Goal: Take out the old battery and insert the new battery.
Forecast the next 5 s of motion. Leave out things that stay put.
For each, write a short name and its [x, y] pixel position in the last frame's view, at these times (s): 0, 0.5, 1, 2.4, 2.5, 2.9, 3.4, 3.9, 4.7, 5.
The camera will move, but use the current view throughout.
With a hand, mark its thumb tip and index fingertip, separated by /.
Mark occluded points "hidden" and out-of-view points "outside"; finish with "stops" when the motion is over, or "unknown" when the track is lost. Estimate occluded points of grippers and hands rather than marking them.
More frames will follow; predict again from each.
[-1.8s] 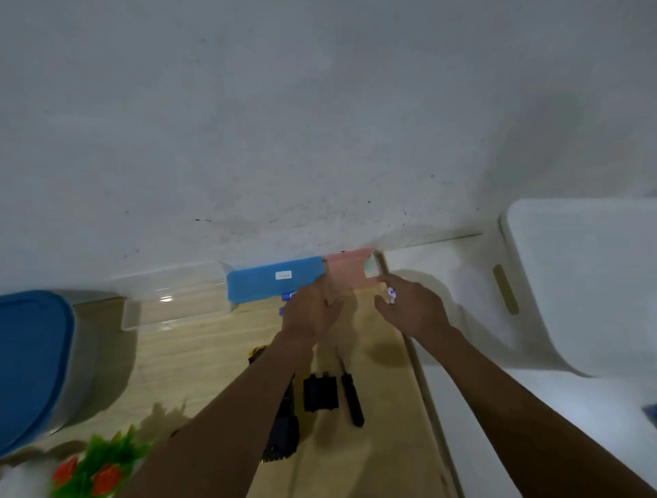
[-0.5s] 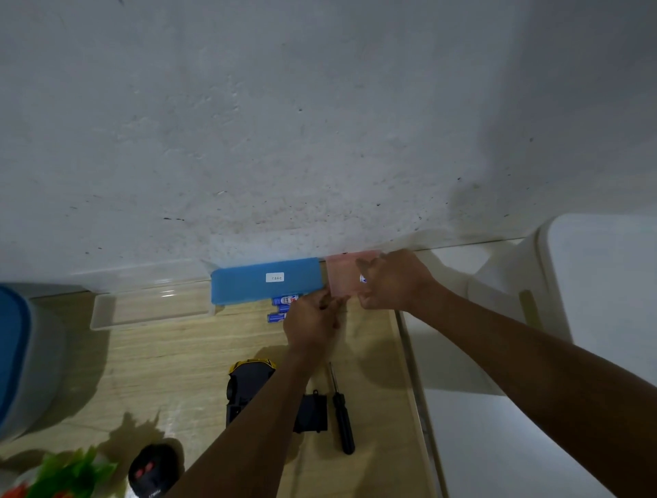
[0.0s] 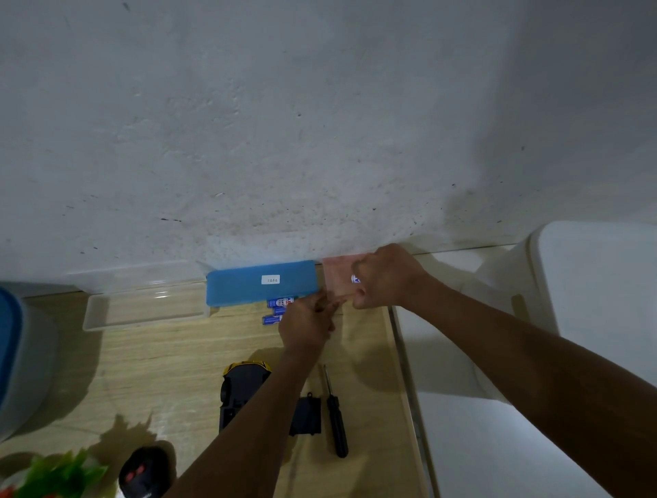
bunch of blue and white batteries: [355, 278] [380, 249] [346, 286] [340, 282] stops
blue AA battery: [272, 319] [272, 319] [272, 319] [272, 319] [272, 319] [272, 319] [272, 319] [272, 324] [182, 396] [147, 438]
black and yellow toy car: [243, 391] [243, 391] [243, 391] [243, 391] [243, 391] [243, 391] [253, 415] [253, 412] [221, 379] [207, 392]
left hand: [336, 295]/[333, 305] [342, 296]/[333, 284] [328, 305]/[339, 298] [330, 292]/[333, 304] [330, 291]/[332, 303] [313, 294]/[309, 301] [236, 390]/[227, 419] [234, 394]/[239, 395] [175, 368]/[226, 357] [152, 383]/[200, 359]
right hand: [357, 290]/[371, 279] [360, 247]/[377, 249] [335, 288]/[336, 275] [358, 288]/[367, 269] [355, 288]/[366, 269] [363, 309]/[365, 287] [295, 335]/[292, 317] [278, 323]/[278, 310] [197, 393]/[211, 380] [163, 419]/[178, 407]

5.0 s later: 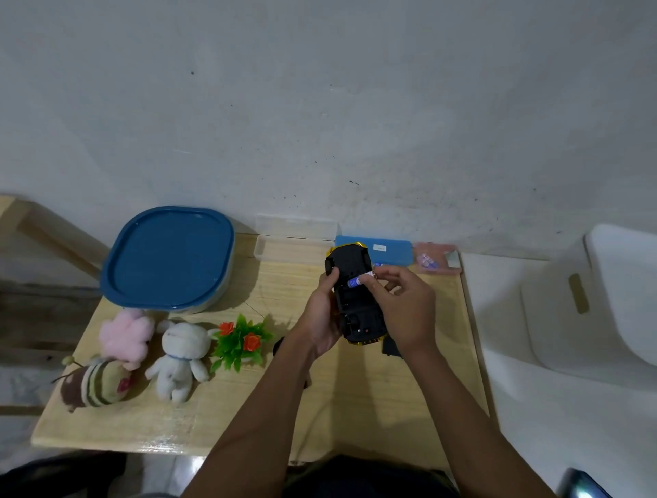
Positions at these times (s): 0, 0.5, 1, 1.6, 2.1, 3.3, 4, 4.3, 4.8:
blue AA battery: [360, 279] [350, 279] [340, 279] [335, 263] [333, 263] [340, 269] [345, 271] [348, 273] [343, 269]
blue AA battery: [385, 271] [385, 271] [385, 271] [386, 272] [386, 270] hidden [350, 279] [352, 281] [345, 278]
black and yellow toy car: [355, 294] [348, 290] [340, 291] [335, 275] [333, 275] [336, 279] [343, 280] stops
left hand: [339, 270]/[354, 272] [335, 268]/[351, 272] [328, 266]/[339, 272] [323, 251]/[330, 257] [320, 251]/[328, 257] [330, 263]/[335, 258] [334, 263]/[339, 257] [336, 264]/[343, 259] [333, 261]/[343, 263]
right hand: [365, 275]/[374, 269] [358, 276]/[363, 278] [366, 281]/[362, 271] [390, 274]/[391, 264] [386, 275]/[390, 266] [330, 284]/[331, 272] [335, 280]/[351, 268] [338, 280]/[357, 270] [394, 278]/[399, 273]

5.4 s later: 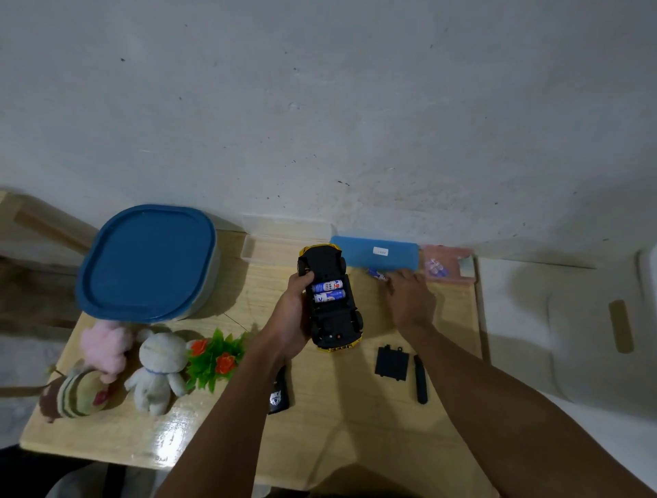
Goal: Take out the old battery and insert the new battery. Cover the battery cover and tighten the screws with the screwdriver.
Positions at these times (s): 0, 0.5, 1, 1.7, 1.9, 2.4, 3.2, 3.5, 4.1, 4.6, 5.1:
blue AA battery: [326, 286] [321, 278] [331, 278] [329, 287] [329, 291] [322, 299] [325, 305] [329, 310] hidden hidden hidden
blue AA battery: [328, 296] [323, 288] [333, 287] [331, 296] [329, 301] [323, 309] [325, 316] [329, 321] hidden hidden hidden
blue AA battery: [378, 275] [382, 287] [342, 300] [328, 313] [325, 319] [323, 320] [325, 327] [329, 332] hidden hidden hidden
black and yellow toy car: [330, 297] [323, 290] [332, 291] [327, 298] [327, 302] [323, 310] [325, 317] [331, 323] [338, 326] [336, 329] [337, 332]
black battery cover: [391, 362] [391, 362] [391, 362] [393, 358] [393, 357] [395, 354] [395, 337] [363, 314] [342, 314] [341, 318] [340, 319]
left hand: [314, 278]/[323, 274] [306, 270]/[322, 269] [312, 271]/[331, 270] [314, 280]/[326, 274] [314, 283]/[328, 279] [308, 289]/[324, 287] [312, 296]/[327, 293] [319, 298]/[335, 299] [324, 298]/[344, 300] [323, 300]/[341, 300] [326, 304]/[347, 305]
right hand: [388, 283]/[390, 275] [393, 286]/[390, 276] [356, 295]/[359, 287] [339, 316]/[346, 311] [341, 316]/[341, 314] [391, 373]/[409, 343] [413, 343]/[408, 335] [382, 323]/[378, 313] [357, 319]/[352, 311] stops

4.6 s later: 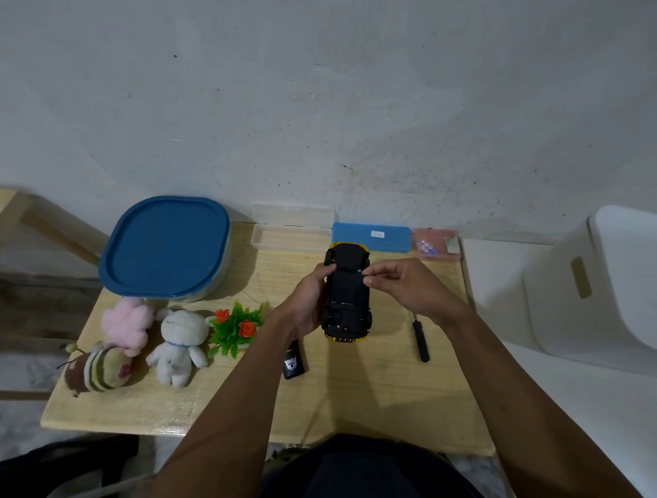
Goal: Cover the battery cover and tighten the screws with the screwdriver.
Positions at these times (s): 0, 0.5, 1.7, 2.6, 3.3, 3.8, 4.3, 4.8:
black and yellow toy car: [347, 292] [349, 292] [360, 288] [358, 286] [355, 284] [349, 277] stops
black-handled screwdriver: [420, 336] [420, 336] [420, 336] [420, 336] [423, 303] [397, 279] stops
left hand: [336, 265]/[349, 269] [339, 267]/[356, 271] [357, 270]/[359, 262] [355, 270]/[355, 261] [353, 269]/[352, 261] [348, 263]/[345, 253] stops
right hand: [364, 278]/[360, 272] [363, 278]/[362, 272] [375, 274]/[373, 266] [393, 261]/[392, 261] [419, 306]/[412, 315] [389, 274]/[390, 280] [388, 273]/[390, 281] [384, 275]/[390, 275]

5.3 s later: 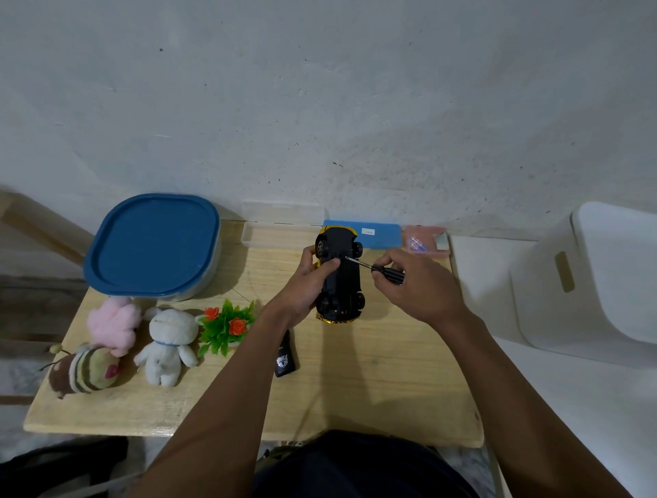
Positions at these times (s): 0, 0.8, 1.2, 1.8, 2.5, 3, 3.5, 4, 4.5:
black and yellow toy car: [339, 274] [336, 273] [334, 274] [328, 273] [315, 218] stops
black battery cover: [341, 275] [339, 275] [337, 276] [332, 275] [319, 222] [320, 217] [321, 214] [321, 214] [322, 220]
black-handled screwdriver: [380, 269] [377, 261] [375, 251] [370, 252] [367, 209] [367, 207] [367, 202] [370, 202] [370, 210]
left hand: [338, 259]/[333, 249] [337, 260]/[330, 247] [337, 261]/[329, 246] [328, 261]/[321, 245] [318, 205]/[309, 187] [316, 201]/[306, 179] stops
right hand: [375, 272]/[377, 269] [373, 266]/[384, 266] [368, 245]/[387, 255] [371, 252]/[383, 238] [376, 199]/[388, 218] [379, 196]/[383, 218] [380, 193]/[382, 212] [369, 200]/[379, 205] [366, 219]/[382, 213]

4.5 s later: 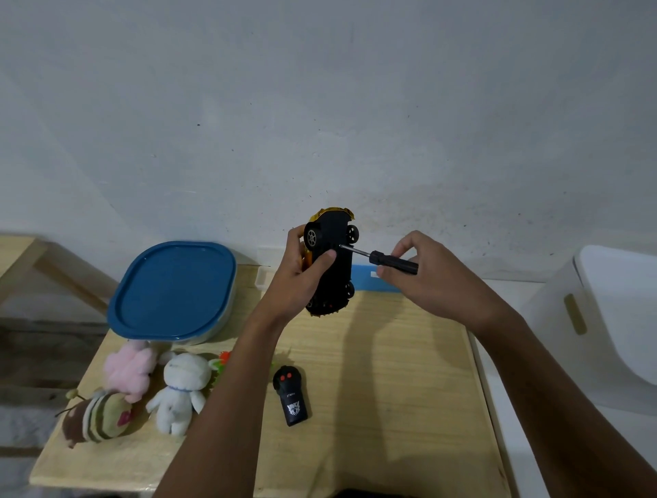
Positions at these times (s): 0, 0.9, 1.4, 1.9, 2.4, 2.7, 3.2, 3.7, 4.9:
black and yellow toy car: [330, 261] [332, 267] [335, 273] [335, 269] [336, 271] [334, 273] [335, 279] [334, 280] [345, 282]
black battery cover: [335, 266] [337, 272] [340, 277] [340, 274] [341, 277] [339, 278] [340, 284] [339, 285] [349, 286]
black-handled screwdriver: [381, 259] [381, 264] [378, 267] [382, 271] [382, 272] [385, 268] [382, 274] [379, 277] [385, 292]
left hand: [332, 249]/[322, 228] [336, 254]/[326, 233] [339, 260]/[330, 238] [337, 257]/[330, 233] [341, 259]/[334, 234] [338, 260]/[331, 236] [339, 266]/[331, 243] [338, 268]/[331, 244] [348, 269]/[340, 250]
right hand: [376, 265]/[390, 260] [376, 265]/[390, 259] [380, 257]/[387, 277] [386, 266]/[387, 287] [385, 262]/[389, 280] [386, 262]/[392, 277] [385, 261]/[391, 286] [383, 267]/[385, 287] [379, 288]/[386, 306]

